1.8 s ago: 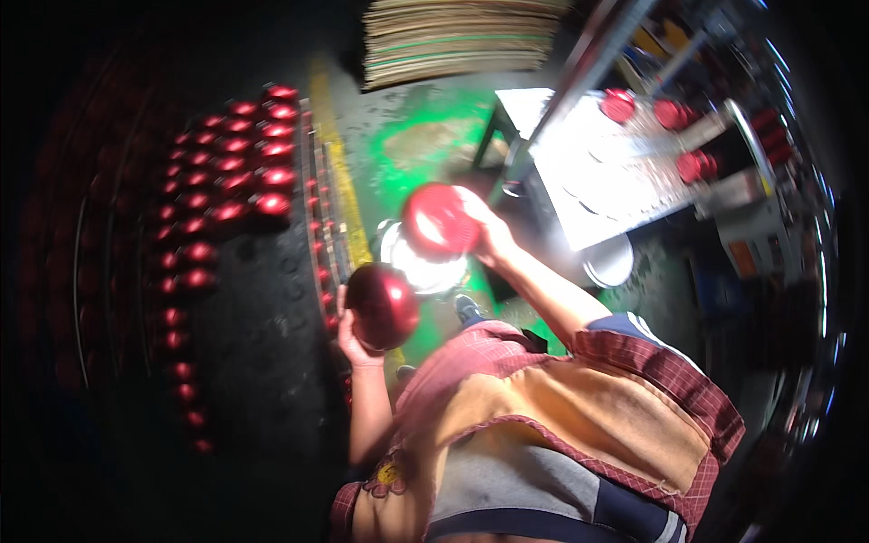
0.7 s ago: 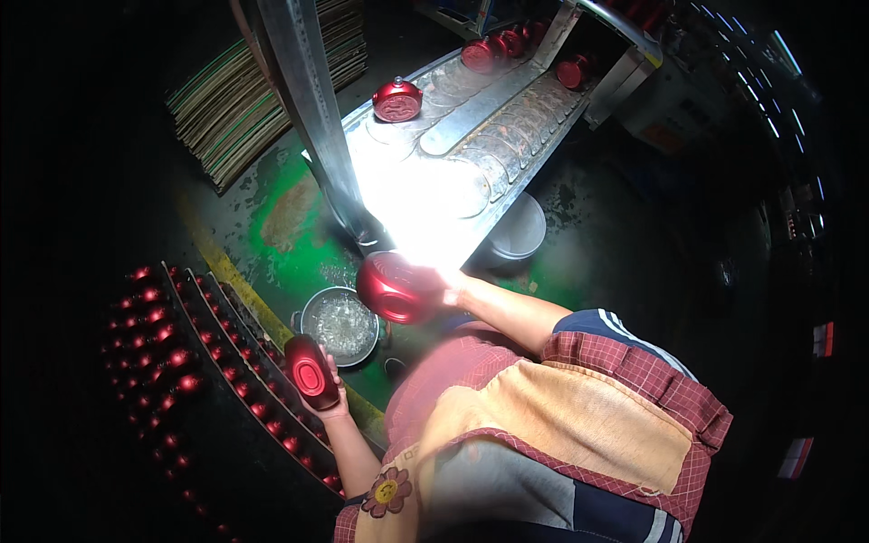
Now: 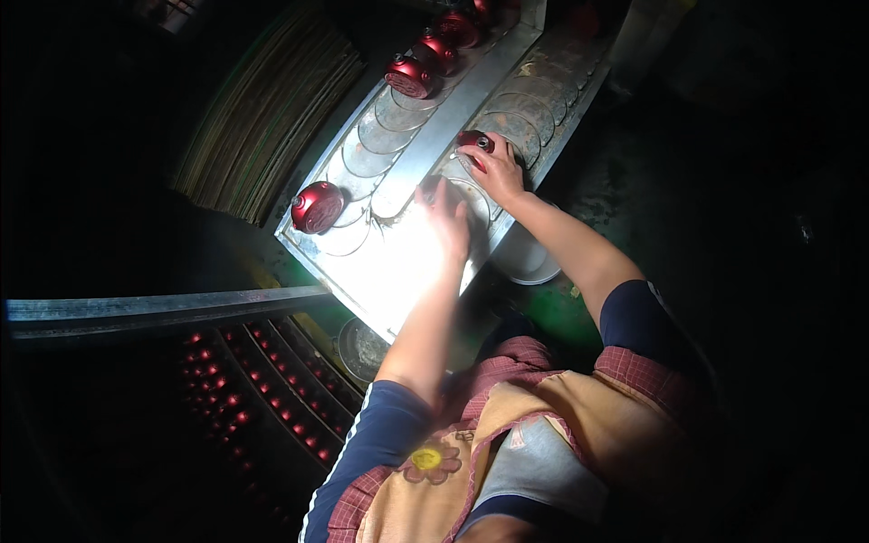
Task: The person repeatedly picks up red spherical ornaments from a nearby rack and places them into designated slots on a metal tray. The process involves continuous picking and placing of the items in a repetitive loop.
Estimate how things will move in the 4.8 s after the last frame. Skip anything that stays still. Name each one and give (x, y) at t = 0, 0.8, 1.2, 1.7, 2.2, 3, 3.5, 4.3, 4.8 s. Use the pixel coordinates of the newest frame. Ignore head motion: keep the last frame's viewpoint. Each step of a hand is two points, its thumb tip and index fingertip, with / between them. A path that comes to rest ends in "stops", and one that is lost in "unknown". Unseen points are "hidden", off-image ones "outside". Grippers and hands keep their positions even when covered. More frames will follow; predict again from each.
red round bottle: (434, 194) (467, 214) hidden hidden hidden hidden hidden hidden hidden
red round bottle: (475, 147) (490, 193) hidden hidden hidden hidden hidden hidden hidden
red round bottle: (310, 542) (310, 542) (310, 542) outside outside (303, 477) (290, 438) (394, 364) (488, 138)
red round bottle: (278, 512) (278, 512) (278, 512) (276, 514) (278, 506) (288, 434) (278, 411) (532, 219) (525, 102)
left hand: (464, 206)/(445, 178) (388, 419)/(382, 411) (383, 511)/(378, 510) (328, 540)/outside (332, 537)/outside (303, 482)/(297, 463) (289, 448)/(282, 420) (371, 369)/(360, 328) (514, 152)/(498, 123)
right hand: (475, 168)/(463, 150) (427, 319)/(413, 310) (325, 456)/(314, 461) (287, 513)/(277, 515) (289, 505)/(279, 509) (294, 435)/(291, 430) (282, 425)/(267, 416) (542, 212)/(551, 183) (518, 117)/(513, 99)

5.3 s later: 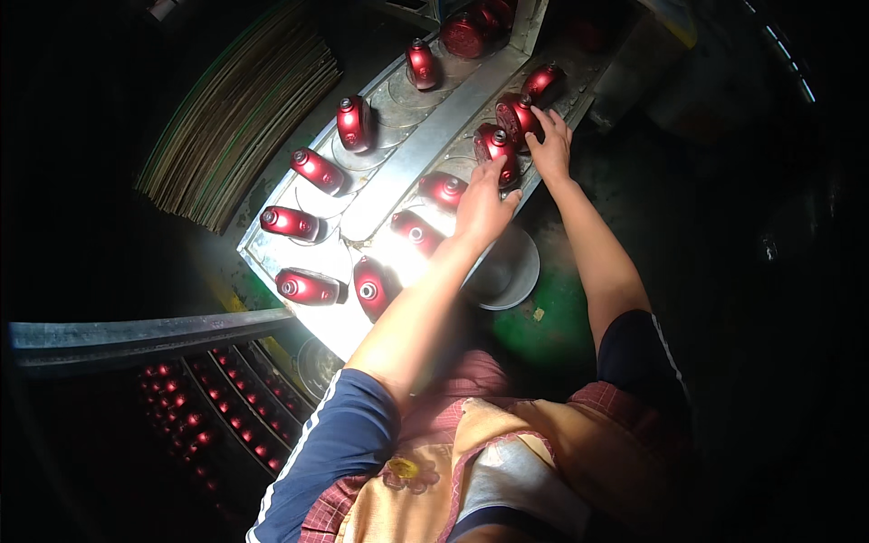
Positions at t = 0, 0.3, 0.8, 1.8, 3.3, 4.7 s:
red round bottle: (496, 153) (450, 201) (450, 201) hidden hidden hidden
red round bottle: hidden hidden hidden hidden (206, 379) (309, 433)
red round bottle: hidden hidden hidden (145, 355) (159, 347) (210, 436)
left hand: (514, 199)/(501, 161) (416, 402)/(418, 387) (330, 451)/(329, 443) (208, 426)/(210, 415) (186, 372)/(181, 379) (281, 437)/(263, 443)
right hand: (528, 139)/(533, 111) (553, 263)/(558, 243) (379, 329)/(369, 311) (188, 327)/(176, 306) (169, 343)/(161, 351) (211, 437)/(221, 449)

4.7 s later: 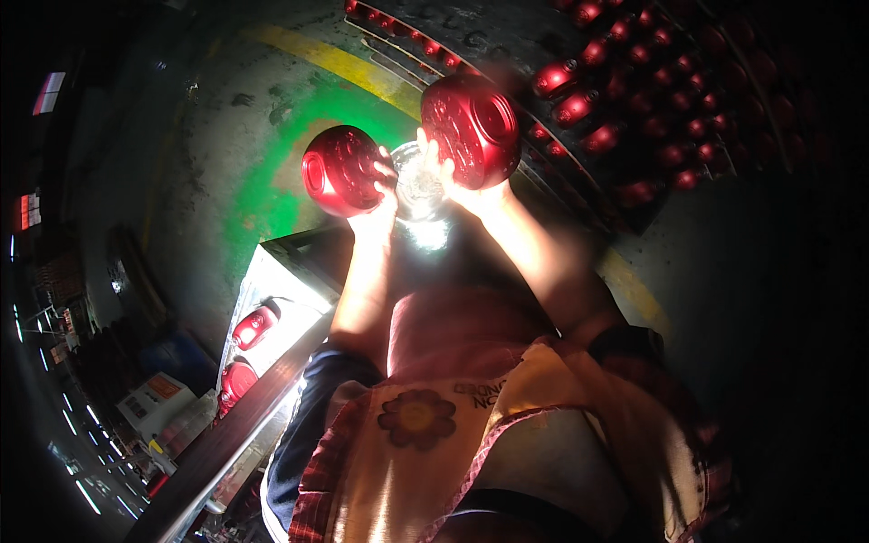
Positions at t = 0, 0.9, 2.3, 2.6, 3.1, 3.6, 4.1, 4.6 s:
red round bottle: (342, 171) (443, 363) (276, 487) stops
red round bottle: (470, 130) (551, 308) (282, 442) (268, 491) (316, 472) (339, 438) stops
left hand: (338, 179)/(374, 151) (410, 392)/(420, 357) (242, 437)/(230, 436) (330, 500)/(327, 497) (390, 493)/(388, 489) (397, 499)/(392, 501) (380, 496)/(364, 502) (380, 496)/(360, 501)
right hand: (483, 120)/(440, 116) (562, 300)/(515, 298) (263, 451)/(250, 420) (272, 489)/(259, 490) (316, 461)/(318, 478) (336, 420)/(339, 435) (390, 439)/(375, 444) (470, 453)/(456, 453)

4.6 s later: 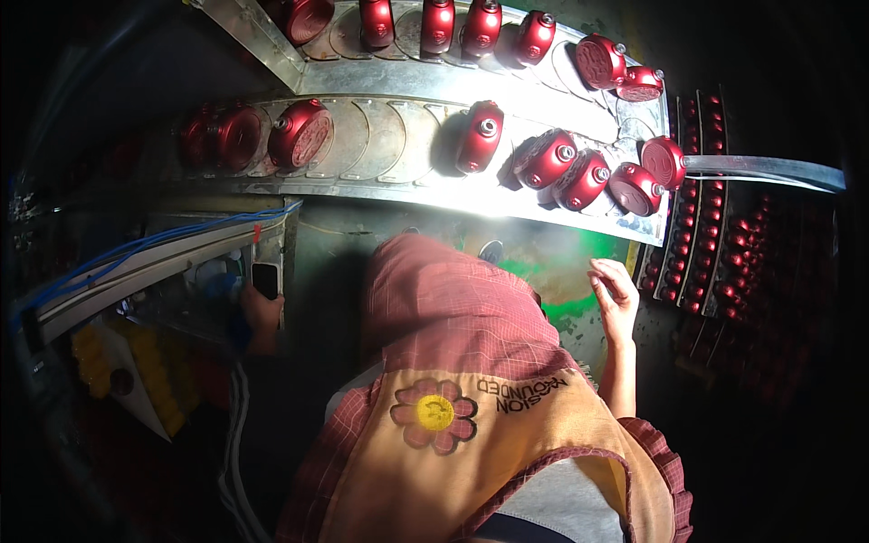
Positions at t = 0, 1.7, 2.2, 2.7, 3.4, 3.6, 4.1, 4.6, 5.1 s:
red round bottle: hidden hidden hidden (741, 259) (741, 259) (742, 262) (742, 257) (723, 174) (710, 135)
red round bottle: (715, 281) (715, 281) (715, 281) (715, 281) (707, 281) (715, 285) (699, 301) (713, 231) (738, 185)
left hand: (280, 296)/(254, 279) (268, 340)/(264, 332) (485, 261)/(490, 254) (662, 265)/(663, 264) (722, 240)/(733, 244) (722, 250)/(728, 253) (720, 254)/(730, 252) (713, 159)/(711, 171) (702, 134)/(709, 149)
right hand: (593, 281)/(593, 265) (510, 298)/(507, 286) (616, 359)/(619, 349) (652, 379)/(655, 373) (714, 268)/(726, 277) (723, 279)/(727, 296) (707, 298)/(714, 305) (735, 239)/(729, 221) (747, 187)/(748, 177)

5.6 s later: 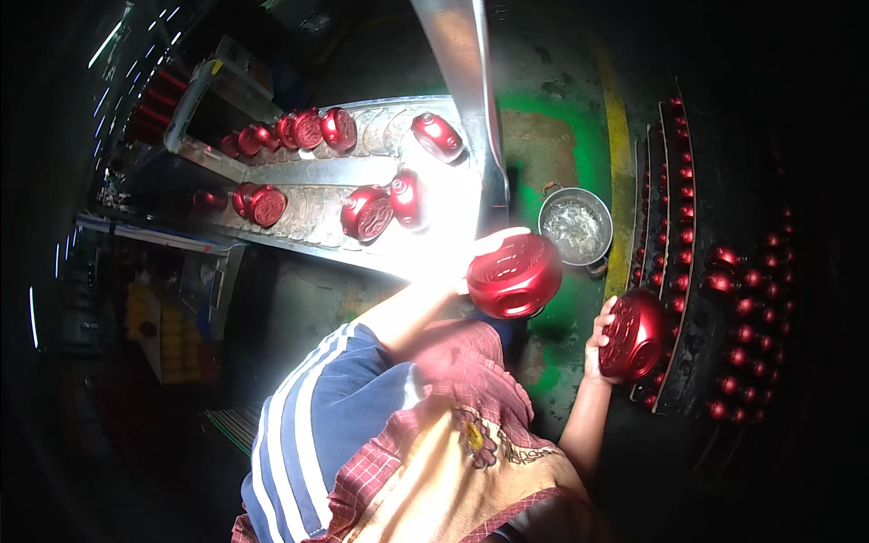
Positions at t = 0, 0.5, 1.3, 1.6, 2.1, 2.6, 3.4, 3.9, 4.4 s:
red round bottle: (515, 276) (323, 159) (277, 129) (271, 131) (264, 131) (222, 144) hidden hidden hidden
red round bottle: (633, 335) (543, 345) (343, 105) (326, 117) (308, 128) (308, 128) hidden hidden hidden
red round bottle: (720, 281) (720, 281) (720, 281) (720, 281) (720, 281) (720, 281) (720, 281) (721, 309) (629, 260)
red round bottle: (720, 410) (720, 410) (720, 410) (720, 410) (720, 410) (720, 410) (720, 410) (702, 478) (685, 457)
left hand: (504, 255)/(529, 252) (310, 150)/(304, 131) (267, 177)/(261, 164) (293, 142)/(274, 130) (285, 140)/(270, 130) (268, 201)/(270, 190) (687, 321)/(710, 313) (731, 328)/(751, 340) (681, 250)/(675, 225)
right hand: (647, 335)/(628, 298) (560, 342)/(551, 308) (329, 116)/(331, 96) (317, 132)/(314, 108) (342, 168)/(344, 143) (369, 280)/(384, 254) (652, 507)/(672, 513) (713, 459)/(725, 470) (702, 485)/(715, 469)

